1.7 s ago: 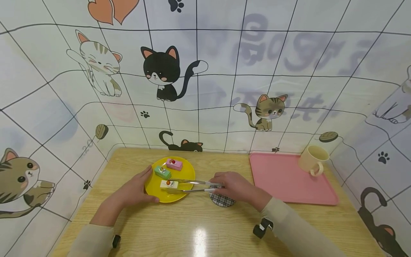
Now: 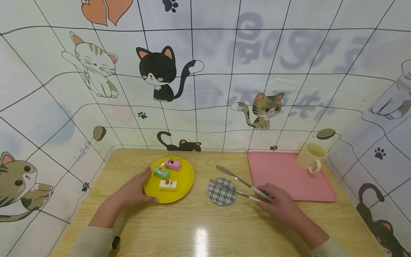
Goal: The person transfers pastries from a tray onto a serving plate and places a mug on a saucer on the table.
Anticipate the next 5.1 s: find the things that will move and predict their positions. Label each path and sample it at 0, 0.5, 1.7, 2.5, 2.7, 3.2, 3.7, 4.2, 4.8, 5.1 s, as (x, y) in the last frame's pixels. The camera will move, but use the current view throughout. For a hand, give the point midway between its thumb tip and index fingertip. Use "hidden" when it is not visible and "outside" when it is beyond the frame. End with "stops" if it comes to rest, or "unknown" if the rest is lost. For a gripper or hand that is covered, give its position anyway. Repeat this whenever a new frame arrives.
metal tongs: (251, 192) (274, 198) (303, 205) (314, 211) stops
right hand: (257, 197) (278, 203) (308, 211) (320, 217) (321, 218) (319, 217) (319, 217) (317, 210) (324, 182) (326, 170)

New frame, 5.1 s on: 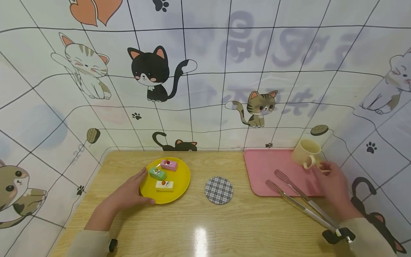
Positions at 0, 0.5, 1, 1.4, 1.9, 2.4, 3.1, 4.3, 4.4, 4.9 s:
pale yellow mug: (306, 153) (306, 153) (306, 153) (306, 153) (306, 153) (305, 151) (298, 150) (278, 154) (276, 154) (266, 158)
right hand: (320, 166) (316, 159) (315, 159) (314, 160) (316, 161) (316, 160) (313, 160) (294, 165) (292, 165) (282, 169)

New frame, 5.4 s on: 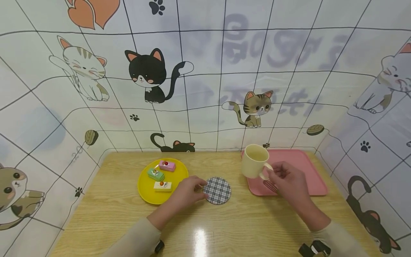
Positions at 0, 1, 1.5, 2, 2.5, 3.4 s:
pale yellow mug: (255, 161) (239, 169) (231, 176) (225, 180) (221, 182) (219, 182)
right hand: (271, 170) (254, 179) (247, 185) (241, 189) (238, 190) (236, 192)

